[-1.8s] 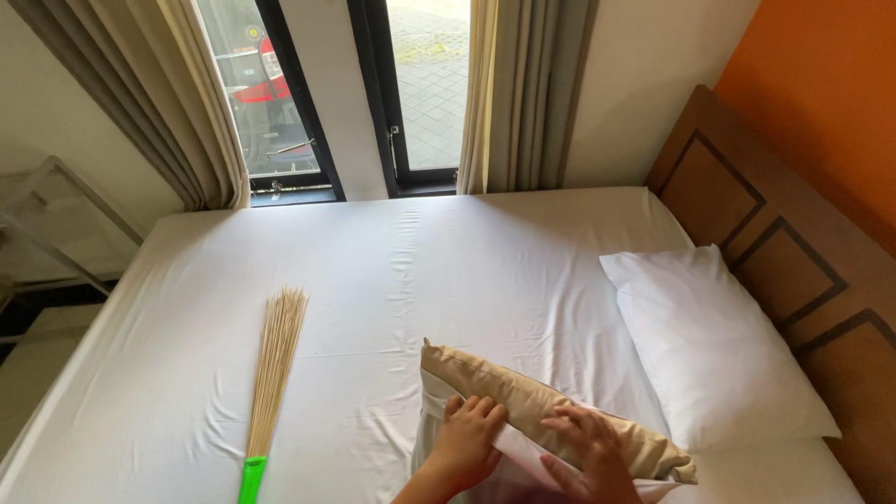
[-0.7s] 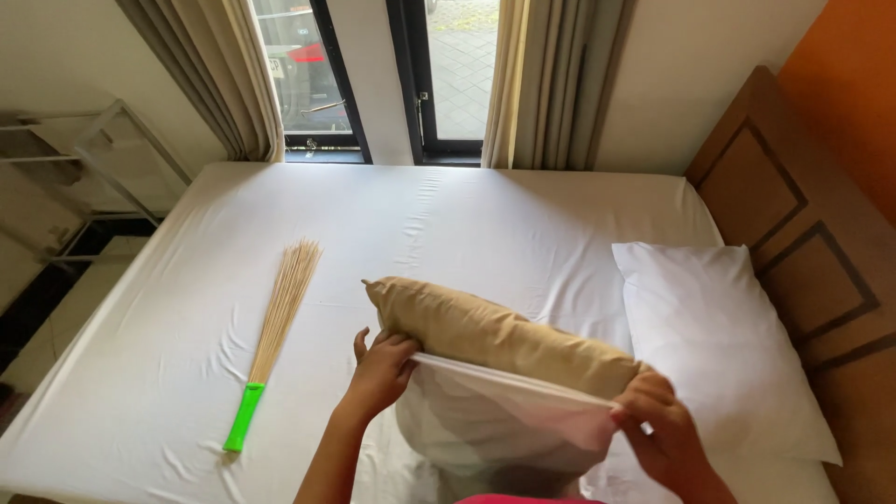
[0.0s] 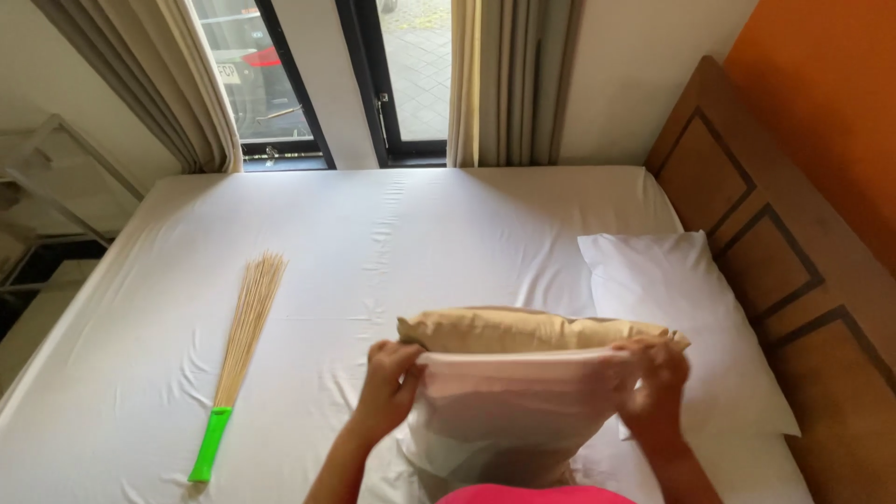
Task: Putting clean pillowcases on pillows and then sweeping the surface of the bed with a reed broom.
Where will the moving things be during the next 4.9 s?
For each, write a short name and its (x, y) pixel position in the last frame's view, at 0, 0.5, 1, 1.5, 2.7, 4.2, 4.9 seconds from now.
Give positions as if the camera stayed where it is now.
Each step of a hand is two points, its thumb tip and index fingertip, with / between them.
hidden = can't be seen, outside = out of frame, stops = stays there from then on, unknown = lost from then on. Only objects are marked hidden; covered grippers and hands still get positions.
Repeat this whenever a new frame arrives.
tan pillow in white pillowcase: (521, 389) (516, 380) (503, 385) (502, 390) (408, 383) (385, 404) (392, 417)
left hand: (417, 368)/(423, 359) (470, 387)/(466, 368) (415, 360)/(402, 330) (392, 360)/(378, 322) (288, 328)/(279, 331) (308, 407)/(328, 390) (307, 366)/(316, 372)
right hand: (619, 346)/(630, 350) (566, 341)/(576, 314) (576, 363)/(581, 331) (614, 359)/(627, 338) (530, 348)/(527, 349) (435, 354)/(447, 362) (478, 376)/(478, 385)

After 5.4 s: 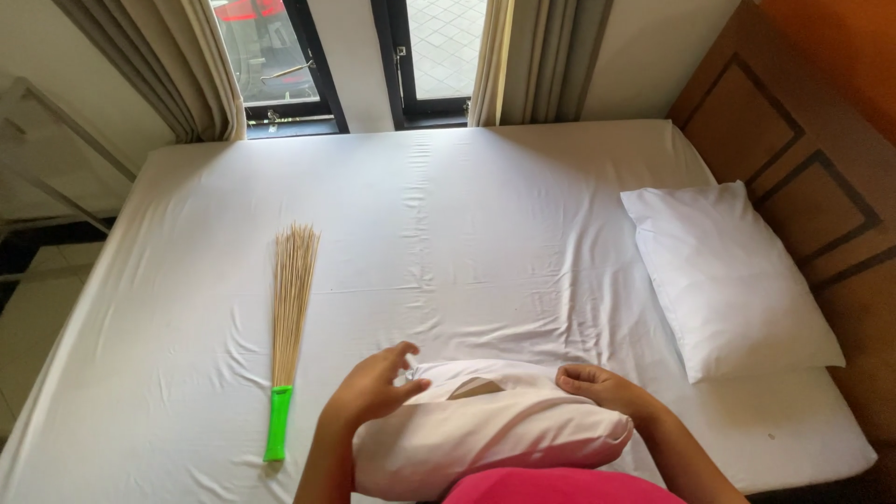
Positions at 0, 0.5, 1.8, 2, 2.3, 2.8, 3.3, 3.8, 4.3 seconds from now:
tan pillow in white pillowcase: (487, 427) (495, 430) (462, 414) (455, 407) (458, 393) (454, 395) (454, 399) (449, 393) (452, 382)
left hand: (427, 383)/(416, 355) (503, 415)/(501, 414) (560, 387)/(548, 366) (593, 402)/(579, 376) (590, 384)/(584, 369) (559, 359)/(556, 351) (558, 356)/(552, 359) (571, 352)/(566, 352) (575, 354)/(566, 350)
right hand: (556, 380)/(553, 393) (551, 386)/(555, 393) (579, 359)/(578, 369) (582, 352)/(576, 357) (593, 362)/(587, 358) (573, 364)/(571, 349) (574, 358)/(573, 357) (566, 365)/(576, 350) (588, 358)/(592, 354)

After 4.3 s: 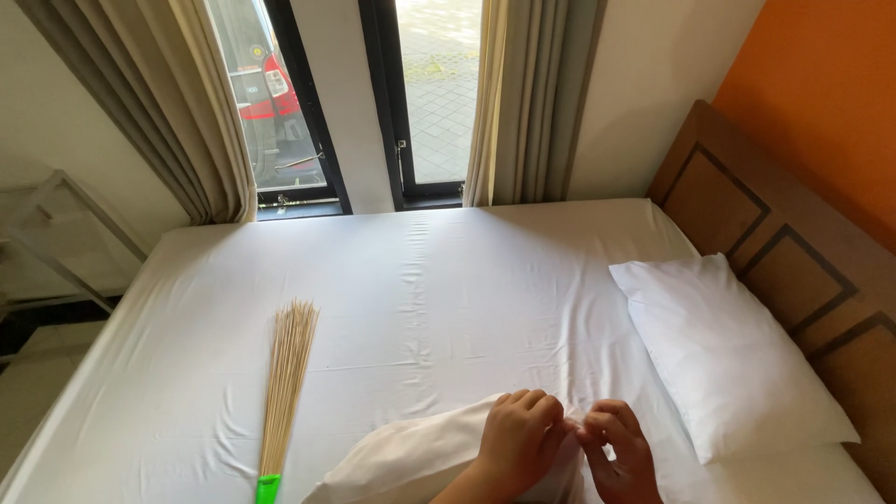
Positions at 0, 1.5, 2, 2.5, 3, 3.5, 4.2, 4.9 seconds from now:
tan pillow in white pillowcase: (445, 456) (445, 448) (450, 460) (448, 461) (446, 460) (514, 440) (510, 442) (507, 443)
left hand: (565, 426)/(556, 422) (556, 438)/(556, 437) (546, 433)/(540, 434) (548, 434)/(541, 433) (545, 435)/(541, 431) (424, 406)/(406, 388) (391, 414)/(400, 413) (384, 405)/(382, 439)
right hand: (580, 431)/(584, 428) (551, 424)/(568, 422) (596, 412)/(594, 418) (588, 416)/(585, 419) (579, 421)/(576, 417) (661, 389)/(649, 391) stops

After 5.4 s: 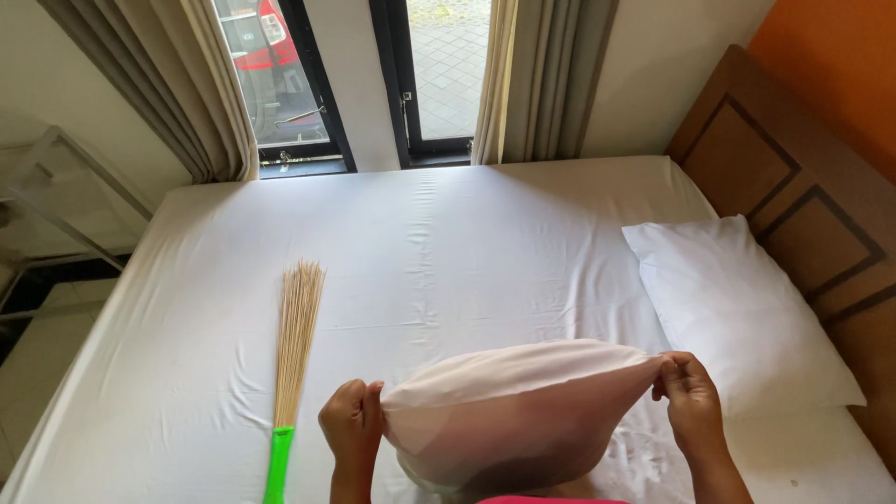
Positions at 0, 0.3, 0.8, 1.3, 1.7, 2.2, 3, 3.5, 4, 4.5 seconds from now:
tan pillow in white pillowcase: (512, 413) (515, 413) (515, 414) (510, 420) (519, 402) (496, 409) (513, 384) (518, 452) (529, 468) (525, 447)
left hand: (376, 377)/(359, 411) (384, 391)/(376, 418) (400, 393)/(403, 394) (382, 386)/(390, 404) (354, 363)/(363, 380) (322, 361)/(330, 379) (306, 377)/(322, 393) (339, 451)/(333, 467) (395, 447)/(415, 432) (426, 387)/(437, 378)
right hand: (665, 357)/(651, 363) (674, 355)/(661, 360) (673, 358)/(661, 364) (637, 369)/(642, 387) (690, 367)/(658, 370) (697, 365)/(667, 375) (748, 340)/(716, 336) (709, 433)/(674, 437) (665, 392)/(607, 419) (600, 395)/(585, 402)

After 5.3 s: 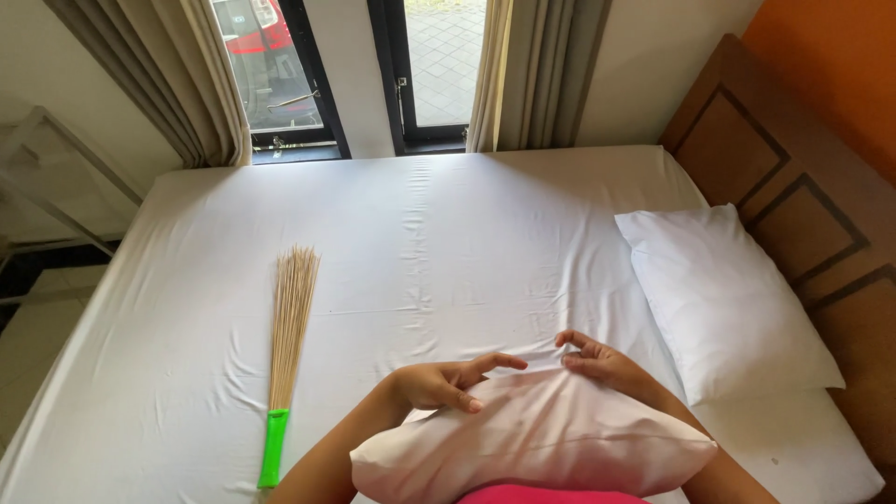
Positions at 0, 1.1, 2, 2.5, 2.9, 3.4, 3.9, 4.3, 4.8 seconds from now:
tan pillow in white pillowcase: (529, 437) (525, 434) (533, 432) (529, 428) (521, 413) (530, 382) (617, 405) (725, 359) (737, 295)
left hand: (481, 413)/(527, 367) (479, 422)/(480, 412) (427, 420)/(463, 398) (391, 403)/(407, 385) (431, 444)/(429, 419) (476, 384)/(472, 377) (571, 379)/(559, 370) (687, 324)/(655, 312) (698, 313)/(670, 290)
right hand: (570, 354)/(560, 340) (558, 382)/(547, 393) (597, 381)/(583, 370) (627, 404)/(617, 387) (579, 428)/(576, 411) (596, 405)/(606, 408) (697, 448)/(697, 451) (824, 346)/(820, 352) (762, 324)/(779, 308)

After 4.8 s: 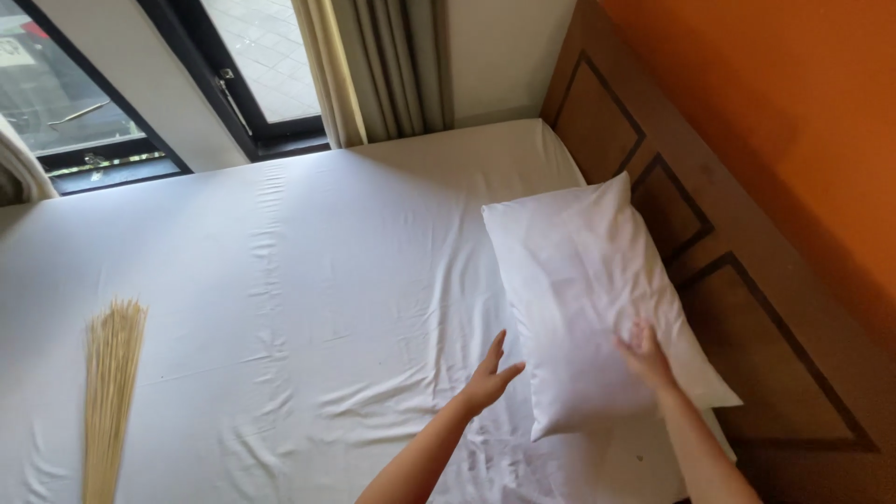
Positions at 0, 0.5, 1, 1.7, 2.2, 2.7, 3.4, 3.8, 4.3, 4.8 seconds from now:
reed broom with green handle: (108, 427) (108, 427) (108, 427) (174, 453) (244, 457) (486, 484) (429, 465) outside outside (308, 422)
left hand: (522, 365)/(503, 332) (351, 476)/(330, 453) outside outside outside outside outside outside outside outside
right hand: (616, 339)/(633, 317) (532, 389)/(540, 376) (343, 416)/(349, 401) outside outside outside outside outside outside outside

